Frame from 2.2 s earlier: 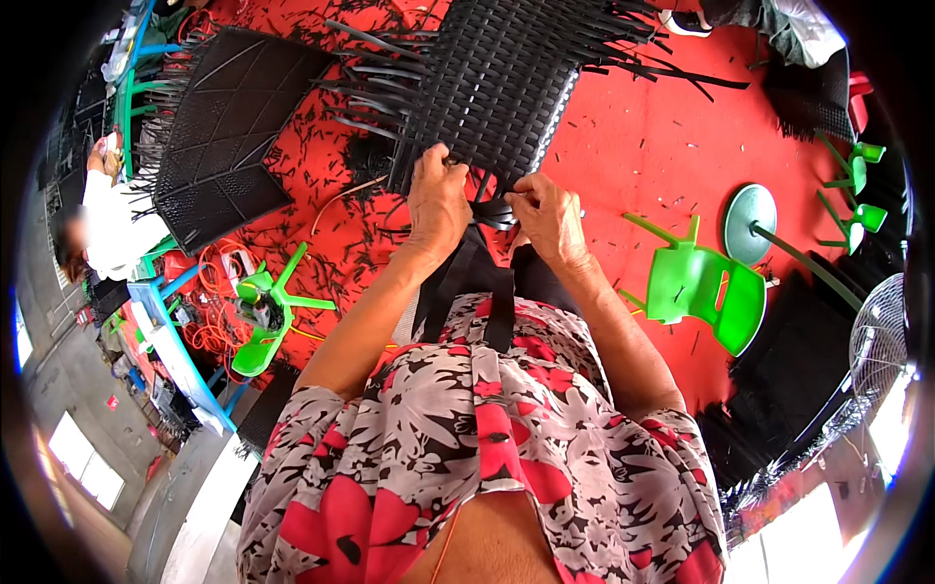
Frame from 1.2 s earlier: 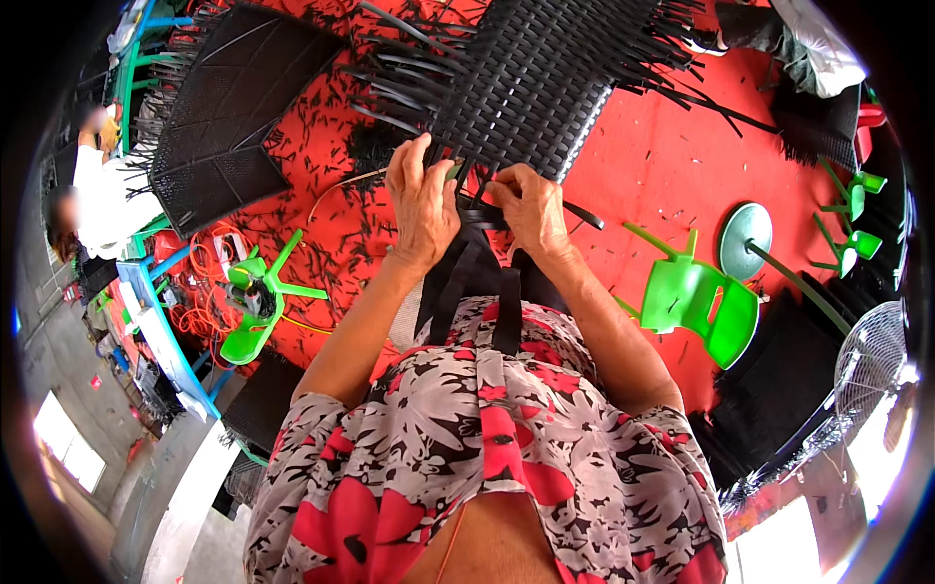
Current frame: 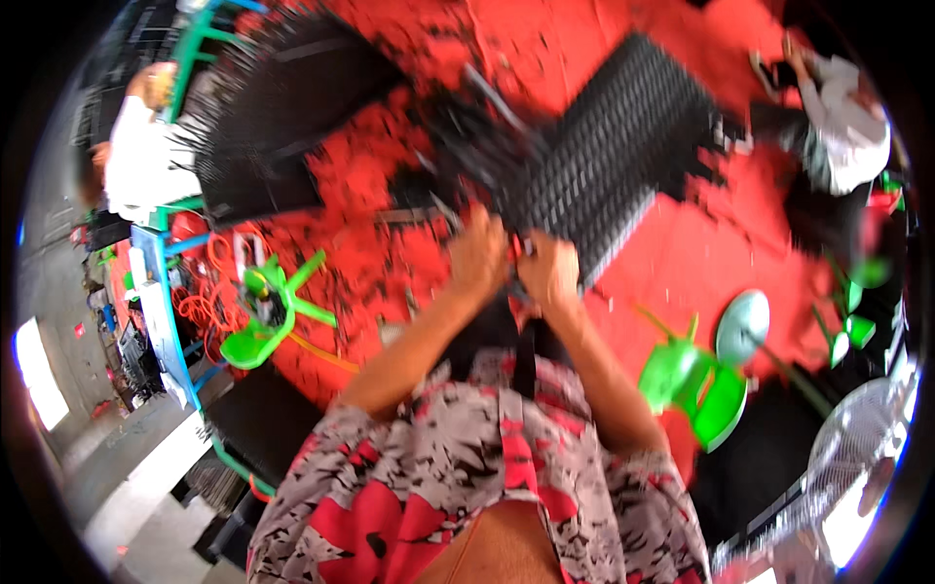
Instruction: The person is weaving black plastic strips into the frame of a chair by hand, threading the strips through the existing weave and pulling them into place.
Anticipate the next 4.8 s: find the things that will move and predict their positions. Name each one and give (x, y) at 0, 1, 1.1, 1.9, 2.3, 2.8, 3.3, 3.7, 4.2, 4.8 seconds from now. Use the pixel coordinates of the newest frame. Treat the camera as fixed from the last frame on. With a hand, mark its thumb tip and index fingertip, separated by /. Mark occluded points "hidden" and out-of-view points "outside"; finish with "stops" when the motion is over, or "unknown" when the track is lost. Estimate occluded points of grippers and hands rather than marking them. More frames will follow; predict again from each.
black plastic strip: (517, 251) (594, 288) (601, 291) (532, 235) (472, 192) (509, 236) (522, 232) (533, 232) (523, 210) (552, 242)
left hand: (500, 245)/(496, 235) (512, 235)/(514, 217) (514, 234)/(517, 223) (511, 243)/(504, 240) (437, 180)/(432, 173) (495, 221)/(494, 221) (521, 222)/(520, 223) (531, 228)/(534, 223) (498, 206)/(502, 204) (541, 237)/(540, 244)
right hand: (521, 245)/(525, 242) (518, 234)/(513, 228) (522, 234)/(516, 229) (519, 253)/(516, 257) (537, 203)/(533, 187) (532, 271)/(530, 262) (528, 242)/(532, 236) (540, 237)/(543, 244) (527, 211)/(543, 206) (549, 248)/(557, 227)

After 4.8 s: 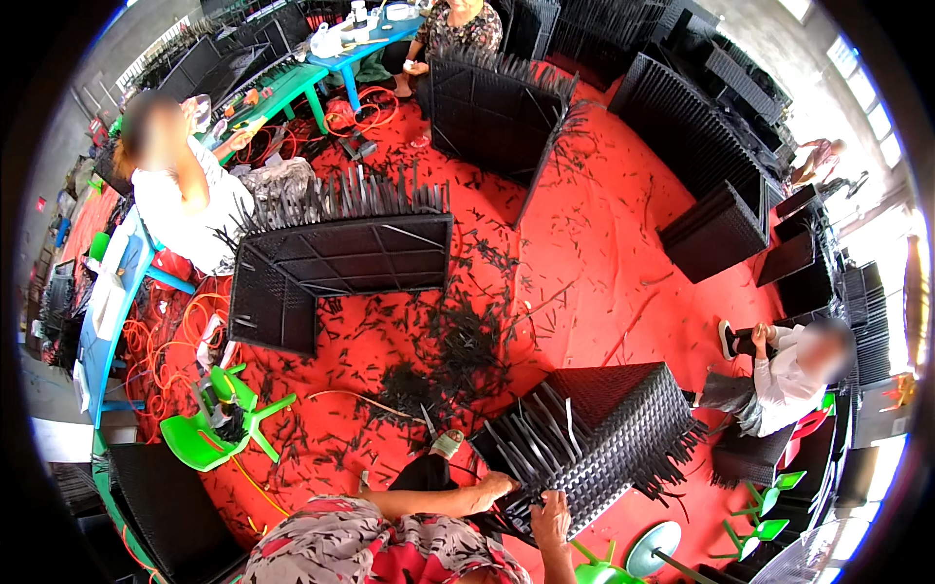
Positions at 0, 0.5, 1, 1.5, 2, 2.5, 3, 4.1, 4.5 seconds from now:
black plastic strip: hidden hidden hidden hidden hidden hidden (540, 503) (590, 548) (613, 555)
left hand: (519, 486)/(515, 489) (519, 479)/(520, 477) (484, 446)/(481, 448) (526, 506)/(524, 504) (525, 502)/(527, 495) (513, 489)/(508, 489) (525, 498)/(516, 495) (511, 546)/(510, 540) (511, 565)/(509, 559)
right hand: (535, 505)/(546, 492) (534, 502)/(545, 493) (569, 522)/(575, 517) (541, 514)/(542, 509) (538, 500)/(543, 493) (552, 499)/(553, 489) (556, 513)/(554, 502) (550, 570)/(547, 563) (533, 582)/(532, 577)

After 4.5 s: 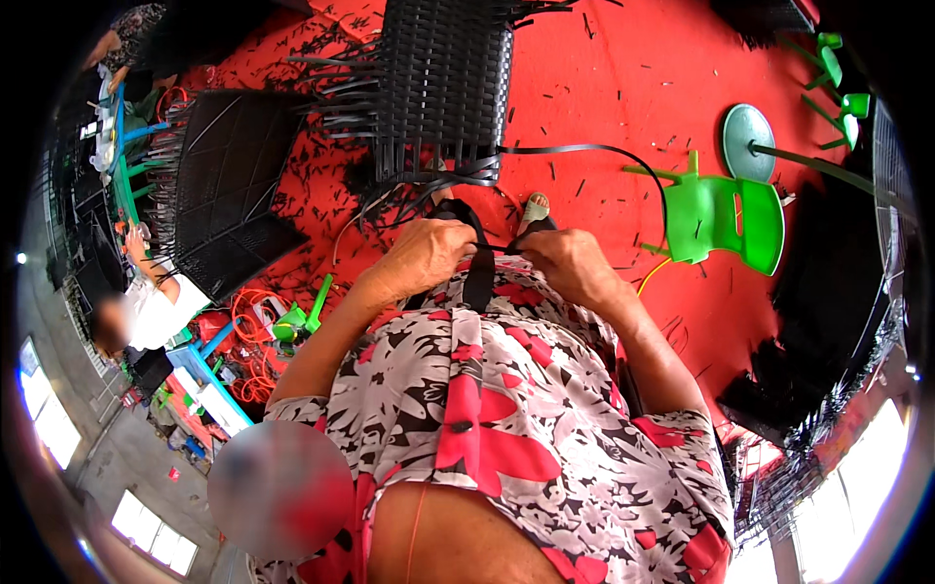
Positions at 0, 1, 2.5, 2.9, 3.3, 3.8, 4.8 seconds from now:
black plastic strip: (614, 150) (612, 169) (602, 134) (631, 125) (572, 178) (606, 139) (596, 141)
left hand: (474, 249)/(466, 243) (457, 177)/(461, 167) (425, 173)/(428, 161) (433, 169)/(435, 163) (406, 180)/(405, 177) (410, 181)/(413, 158) (409, 165)/(406, 157)
right hand: (529, 254)/(524, 247) (501, 167)/(513, 176) (467, 180)/(471, 172) (461, 163)/(463, 160) (426, 183)/(424, 172) (440, 165)/(440, 160) (434, 168)/(444, 163)

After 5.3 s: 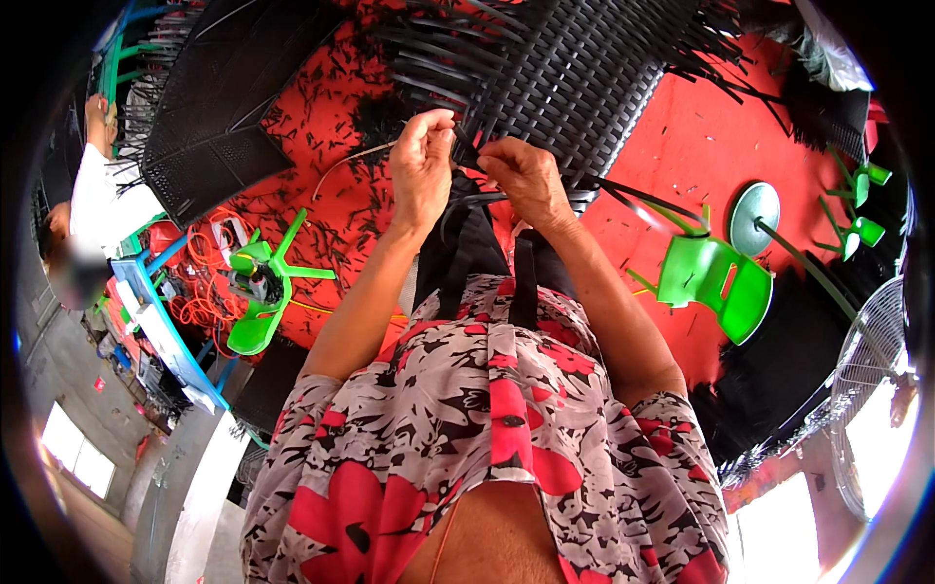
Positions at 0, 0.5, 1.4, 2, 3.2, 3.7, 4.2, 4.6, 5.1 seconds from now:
black plastic strip: (653, 201) (664, 216) (664, 218) (427, 125) (354, 92) (478, 133) (476, 126) hidden hidden
left hand: (448, 128)/(452, 115) (481, 141)/(472, 136) (485, 142)/(478, 143) (372, 81)/(375, 82) (272, 64)/(277, 63) (460, 123)/(459, 131) (460, 120)/(458, 123) (459, 131)/(454, 127) (533, 179)/(531, 174)
right hand: (484, 162)/(482, 157) (510, 155)/(509, 147) (520, 169)/(517, 160) (551, 149)/(556, 142) (590, 196)/(595, 160) (573, 189)/(588, 167) (579, 189)/(587, 168) (611, 193)/(607, 190) (570, 199)/(565, 197)

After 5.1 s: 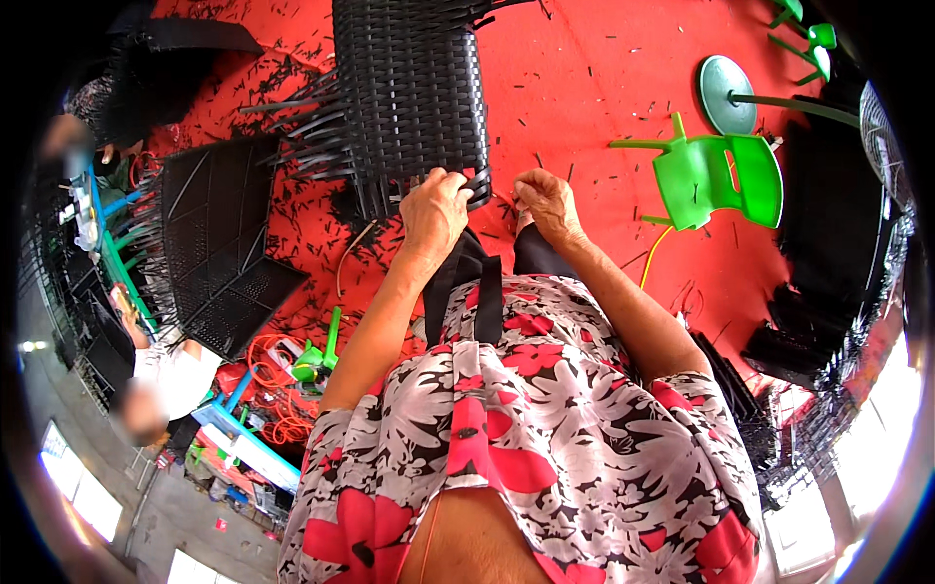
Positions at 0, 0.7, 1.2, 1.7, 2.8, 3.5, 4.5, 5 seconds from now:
black plastic strip: (498, 197) (463, 178) (447, 187) (422, 186) (597, 164) (605, 158) (569, 170) (575, 160)
left hand: (464, 190)/(460, 187) (448, 195)/(440, 197) (436, 204)/(430, 201) (407, 184)/(405, 185) (457, 266)/(451, 267) (427, 197)/(424, 180) (438, 188)/(436, 176) (443, 189)/(440, 181)
right hand: (516, 186)/(514, 187) (476, 182)/(470, 173) (465, 177)/(460, 170) (445, 172)/(433, 159) (482, 269)/(484, 252) (508, 233)/(499, 229) (470, 177)/(476, 181) (472, 176)/(477, 177)

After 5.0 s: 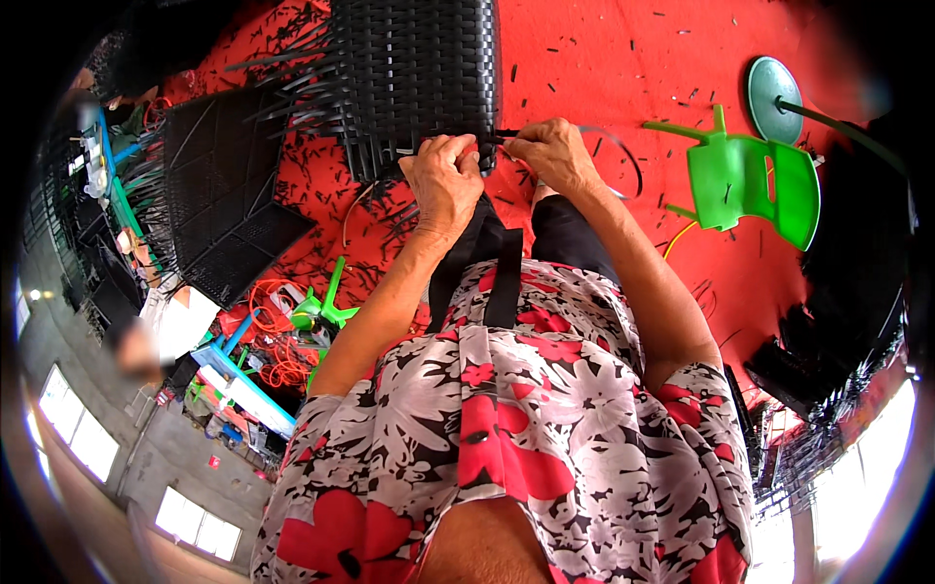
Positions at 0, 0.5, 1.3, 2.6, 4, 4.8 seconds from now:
black plastic strip: (621, 146) (615, 159) (514, 127) (597, 89) (541, 128) (557, 137)
left hand: (476, 154)/(473, 145) (481, 162)/(483, 157) (487, 155)/(482, 152) (433, 142)/(431, 145) (378, 158)/(372, 156) (411, 150)/(392, 148)
right hand: (509, 144)/(514, 146) (519, 148)/(523, 155) (524, 126)/(521, 119) (479, 139)/(484, 139) (404, 146)/(399, 132) (416, 140)/(413, 134)

